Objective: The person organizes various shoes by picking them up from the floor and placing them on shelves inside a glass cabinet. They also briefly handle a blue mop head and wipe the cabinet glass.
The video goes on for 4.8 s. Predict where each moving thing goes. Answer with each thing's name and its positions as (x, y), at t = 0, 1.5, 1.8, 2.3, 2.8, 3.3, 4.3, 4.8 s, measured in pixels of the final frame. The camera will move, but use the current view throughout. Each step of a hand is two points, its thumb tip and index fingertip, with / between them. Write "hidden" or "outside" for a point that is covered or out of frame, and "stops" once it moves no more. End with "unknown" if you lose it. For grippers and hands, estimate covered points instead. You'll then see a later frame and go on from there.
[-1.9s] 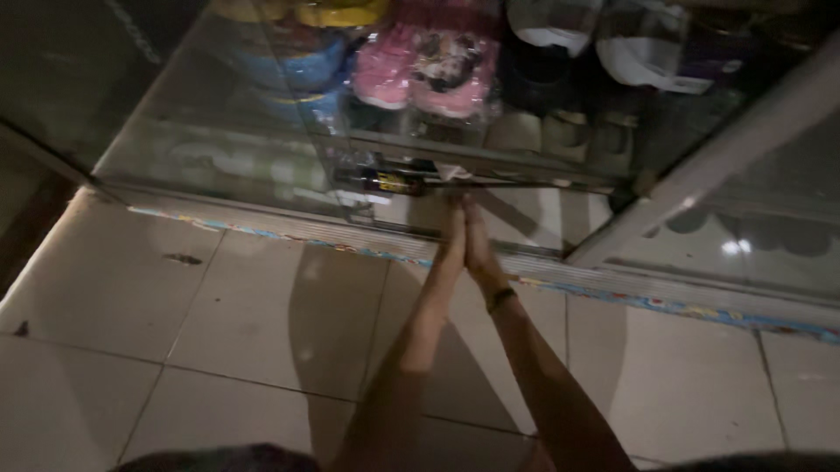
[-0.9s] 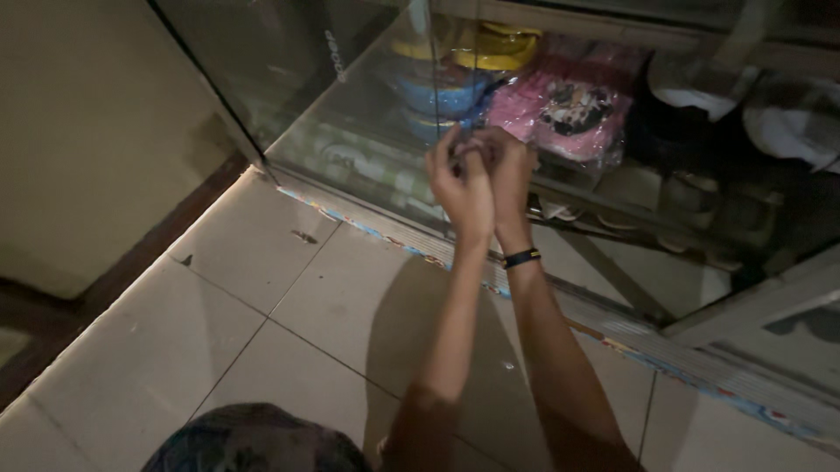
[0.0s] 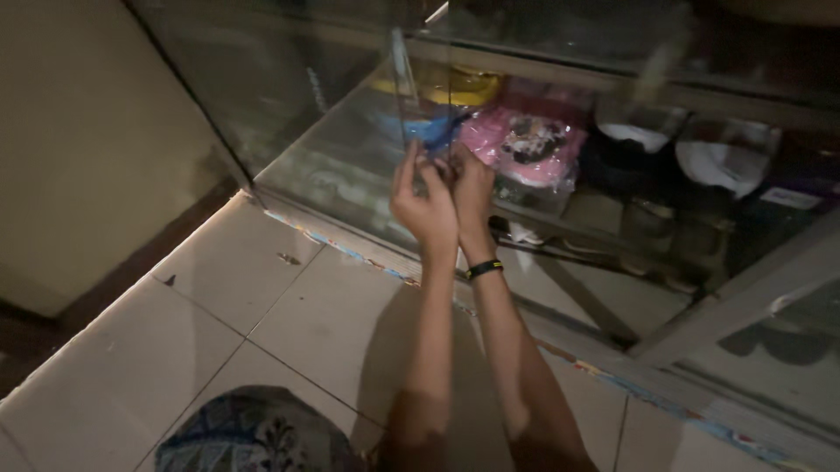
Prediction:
sliding glass cabinet door: (328, 111) (344, 102) (475, 107) (718, 107) outside outside hidden hidden
left hand: (424, 158)/(412, 136) (507, 118)/(512, 96) (664, 156)/(670, 152) outside outside unknown
right hand: (450, 158)/(447, 163) (528, 121)/(526, 101) (689, 144)/(689, 131) outside unknown

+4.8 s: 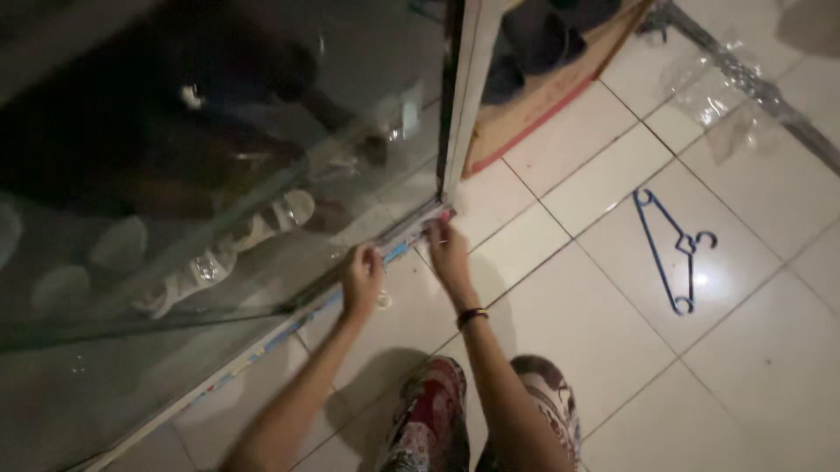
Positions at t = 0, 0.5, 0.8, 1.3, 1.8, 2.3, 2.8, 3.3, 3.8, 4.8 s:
small clear plastic scrap: (383, 299) (383, 299) (383, 299) (383, 299) (383, 299) (383, 256) hidden hidden hidden hidden
left hand: (381, 247)/(373, 240) (371, 238)/(368, 238) (389, 291)/(391, 285) (433, 288)/(432, 271) (380, 287)/(368, 283) (376, 313)/(367, 314) (379, 300)/(370, 296) (578, 149)/(574, 129) outside unknown
right hand: (429, 223)/(427, 219) (393, 231)/(389, 233) (398, 265)/(399, 264) (433, 275)/(415, 275) (415, 285)/(412, 283) (396, 280)/(392, 271) (394, 293)/(388, 285) (590, 152)/(587, 126) outside unknown

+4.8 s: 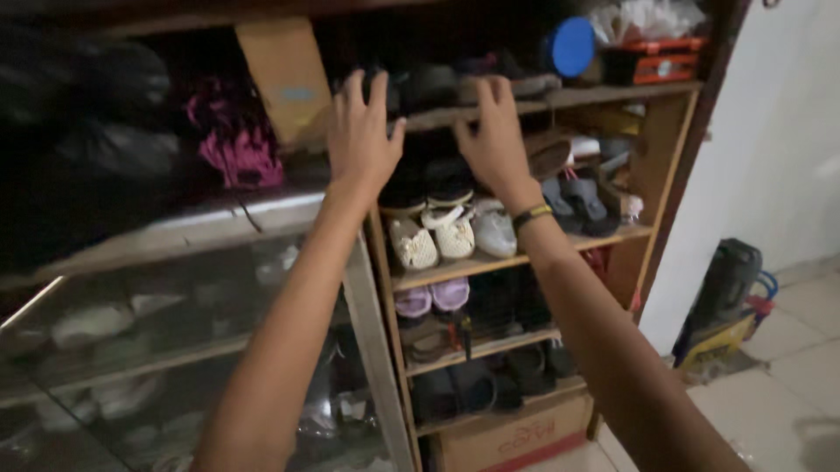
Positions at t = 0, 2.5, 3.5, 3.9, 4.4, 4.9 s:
left hand: (398, 123)/(381, 75) (372, 207)/(360, 196) (297, 396)/(329, 349) (261, 441)/(306, 382) outside outside
right hand: (462, 120)/(472, 81) (495, 198)/(508, 179) (582, 366)/(520, 324) (552, 420)/(490, 371) outside/(340, 436) outside

